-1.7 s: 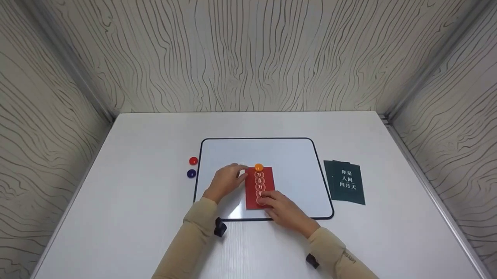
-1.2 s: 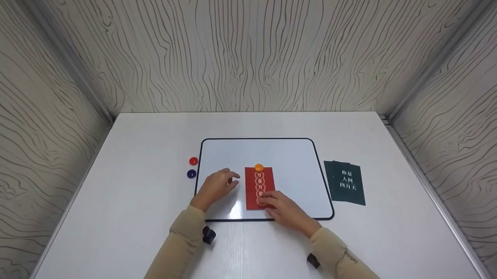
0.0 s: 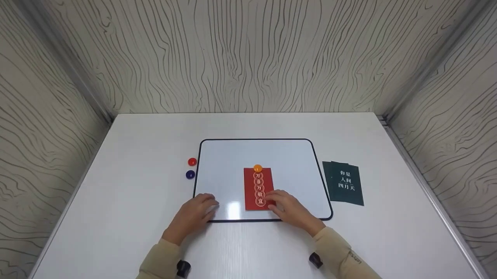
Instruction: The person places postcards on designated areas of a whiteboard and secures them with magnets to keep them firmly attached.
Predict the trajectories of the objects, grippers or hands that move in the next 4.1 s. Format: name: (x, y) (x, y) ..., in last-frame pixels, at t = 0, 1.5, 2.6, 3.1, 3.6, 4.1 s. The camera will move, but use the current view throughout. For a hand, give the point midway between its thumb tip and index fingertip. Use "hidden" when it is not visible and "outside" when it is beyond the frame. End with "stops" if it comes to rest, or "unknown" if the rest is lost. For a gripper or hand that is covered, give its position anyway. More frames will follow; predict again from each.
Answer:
right hand: (272, 210) (285, 203) (303, 197) (312, 195) (322, 193) (330, 191)

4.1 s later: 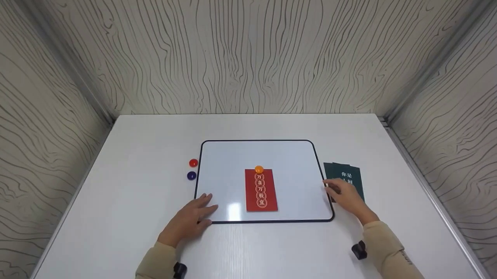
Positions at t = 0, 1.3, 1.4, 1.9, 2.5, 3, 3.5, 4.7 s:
right hand: (331, 192) (356, 192) (358, 193) (367, 197) (367, 199) (365, 199) (366, 199) (372, 196)

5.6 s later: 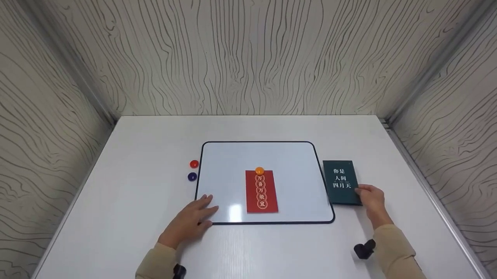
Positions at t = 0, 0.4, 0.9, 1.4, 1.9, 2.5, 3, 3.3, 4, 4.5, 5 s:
dark green postcard with three lines of text: (341, 182) (335, 182) (328, 185) (323, 187) (318, 189) (313, 191) (308, 194) (306, 195) (304, 197) stops
right hand: (363, 195) (357, 195) (350, 197) (345, 199) (339, 201) (334, 204) (329, 206) (327, 208) (324, 210) stops

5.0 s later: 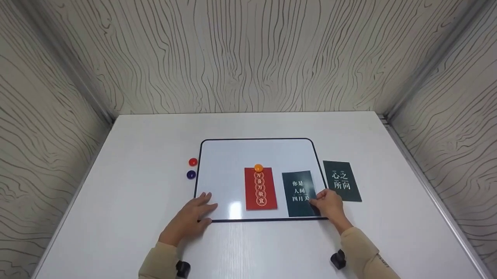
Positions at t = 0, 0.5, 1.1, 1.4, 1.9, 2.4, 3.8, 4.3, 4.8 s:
left hand: (220, 217) (220, 218) (220, 217) (220, 218) (220, 217) (220, 217) (221, 215) (217, 207) (209, 199)
right hand: (320, 207) (320, 208) (321, 207) (322, 205) (318, 208) (307, 211) unknown

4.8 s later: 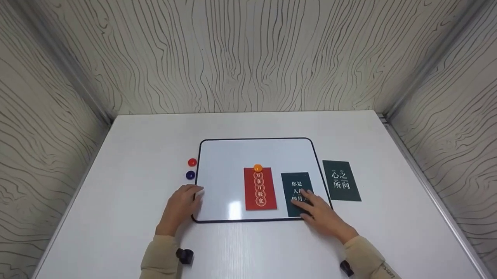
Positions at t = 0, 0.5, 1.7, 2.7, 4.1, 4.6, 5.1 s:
left hand: (208, 199) (202, 196) (194, 187) (196, 182) (197, 182) (198, 180) (201, 180)

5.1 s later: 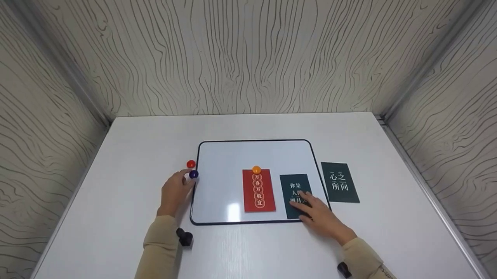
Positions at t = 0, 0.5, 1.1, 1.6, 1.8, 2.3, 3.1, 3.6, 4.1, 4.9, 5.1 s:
dark blue round magnet: (193, 174) (199, 173) (205, 172) (213, 173) (216, 174) (224, 175) (233, 177) (237, 177) (243, 177) (253, 176) (258, 177)
left hand: (200, 182) (205, 181) (212, 180) (218, 181) (222, 182) (230, 183) (238, 185) (243, 185) (249, 185) (258, 183) (262, 184)

